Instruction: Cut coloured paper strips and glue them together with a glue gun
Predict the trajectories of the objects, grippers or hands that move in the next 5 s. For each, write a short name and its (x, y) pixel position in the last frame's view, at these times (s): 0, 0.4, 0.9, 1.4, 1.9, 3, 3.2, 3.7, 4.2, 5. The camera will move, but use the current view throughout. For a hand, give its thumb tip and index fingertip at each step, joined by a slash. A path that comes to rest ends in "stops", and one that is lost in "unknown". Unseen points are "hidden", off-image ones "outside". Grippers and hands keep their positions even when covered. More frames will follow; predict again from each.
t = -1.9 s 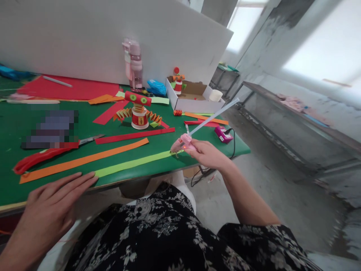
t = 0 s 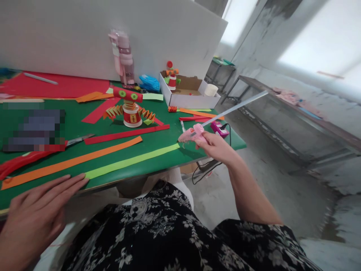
pink glue gun: (194, 135) (180, 140) (178, 141) (178, 139) (172, 139) (158, 143) (157, 143) (180, 141) (190, 142) (204, 135)
orange paper strip: (76, 160) (76, 160) (76, 160) (76, 160) (76, 160) (76, 160) (76, 160) (76, 160) (76, 160) (92, 154)
right hand: (194, 140)/(197, 148) (183, 145)/(186, 153) (181, 145)/(185, 153) (180, 146)/(183, 152) (174, 147)/(174, 150) (160, 150)/(162, 151) (161, 150)/(163, 152) (180, 143)/(179, 148) (190, 147)/(191, 153) (205, 135)/(207, 140)

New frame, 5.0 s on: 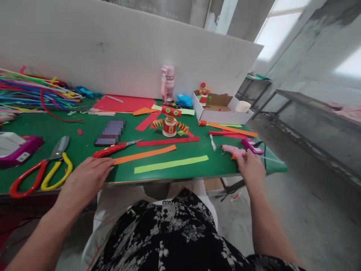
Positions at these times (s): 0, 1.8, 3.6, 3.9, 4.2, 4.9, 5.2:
orange paper strip: (141, 155) (182, 182) (162, 166) (161, 167) (161, 168) (168, 163) (166, 163)
right hand: (236, 152)/(237, 157) (193, 170)/(179, 171) (201, 157)/(209, 160) (202, 158)/(209, 160) (203, 159)/(209, 160) (173, 178)/(166, 166) (168, 176)/(163, 161)

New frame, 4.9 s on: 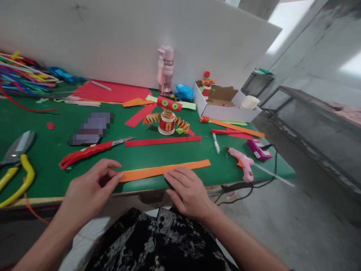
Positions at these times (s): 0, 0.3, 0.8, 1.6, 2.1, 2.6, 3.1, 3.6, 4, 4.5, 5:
orange paper strip: (162, 170) (161, 169) (160, 166) (171, 167) (172, 168) (174, 172) (174, 174) (140, 182) (146, 175) (152, 182) (145, 184)
left hand: (122, 173)/(118, 168) (122, 169)/(119, 166) (121, 164)/(119, 163) (115, 170)/(120, 169) (111, 167)/(113, 164) (118, 171)/(116, 184) (122, 171)/(122, 179) (115, 156)/(113, 160) (132, 137)/(122, 146) (138, 130)/(123, 137) (145, 135)/(132, 143)
right hand: (168, 190)/(160, 175) (162, 187)/(157, 168) (192, 163)/(189, 158) (129, 181)/(134, 170) (131, 172)/(132, 172) (126, 173)/(129, 170) (120, 179)/(127, 171) (133, 170)/(134, 178) (128, 168)/(138, 166) (144, 143)/(138, 158) (128, 150)/(128, 159)

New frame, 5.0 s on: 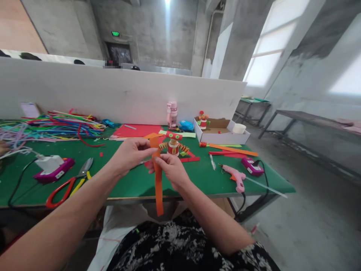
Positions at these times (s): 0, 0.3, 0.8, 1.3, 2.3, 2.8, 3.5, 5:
orange paper strip: (159, 175) (158, 173) (155, 176) (152, 169) (142, 160) (161, 185) stops
left hand: (159, 149)/(153, 155) (158, 143)/(147, 148) (155, 141)/(143, 145) (150, 137)/(141, 140) (125, 138)/(120, 141) (129, 183)/(124, 185) (155, 200)/(156, 185) (132, 200)/(135, 185)
right hand: (153, 155)/(151, 163) (151, 161)/(149, 168) (147, 167)/(149, 175) (146, 174)/(148, 180) (162, 180)/(162, 192) (203, 174)/(205, 176) (168, 202)/(167, 184) (179, 193)/(183, 179)

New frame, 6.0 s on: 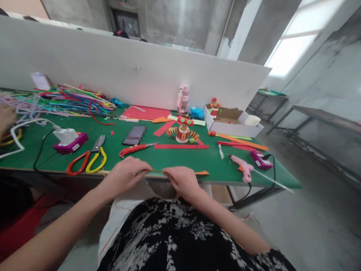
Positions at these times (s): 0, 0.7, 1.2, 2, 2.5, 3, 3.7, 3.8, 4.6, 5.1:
lime green paper strip: hidden (178, 164) (180, 174) (140, 147) (141, 147) (150, 144) (161, 161) (161, 161) (160, 180) (172, 176)
red paper strip: (182, 147) (182, 147) (182, 147) (182, 147) (181, 147) (176, 136) (195, 165) (196, 174) (190, 173) (193, 180)
left hand: (147, 168)/(149, 170) (176, 137)/(167, 142) (172, 126)/(166, 134) unknown
right hand: (165, 174)/(161, 172) (171, 154)/(167, 159) (167, 152)/(163, 159) (175, 190)/(174, 197) (172, 148)/(172, 143) (177, 138)/(178, 138) (184, 145)/(182, 151) (181, 152)/(181, 156) (183, 165)/(185, 169) (177, 157)/(180, 156)

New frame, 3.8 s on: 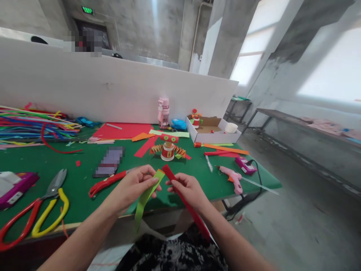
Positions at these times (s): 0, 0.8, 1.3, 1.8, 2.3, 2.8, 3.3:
lime green paper strip: (144, 199) (145, 225) (160, 214) (183, 174) (173, 184) (181, 190) (175, 225)
red paper strip: (187, 204) (181, 207) (185, 217) (169, 162) (191, 163) (178, 170) (178, 170)
red and yellow scissors: (47, 201) (47, 201) (47, 201) (47, 201) (48, 198) (60, 211) (75, 228)
left hand: (164, 177)/(156, 177) (177, 198)/(171, 198) (171, 182)/(166, 184) (69, 194)/(71, 189) (51, 204)/(40, 207) unknown
right hand: (168, 179)/(168, 182) (172, 197)/(175, 199) (163, 190)/(167, 184) (162, 171)/(173, 173) (149, 174)/(153, 172) (144, 192)/(147, 187) (144, 197)/(146, 190)

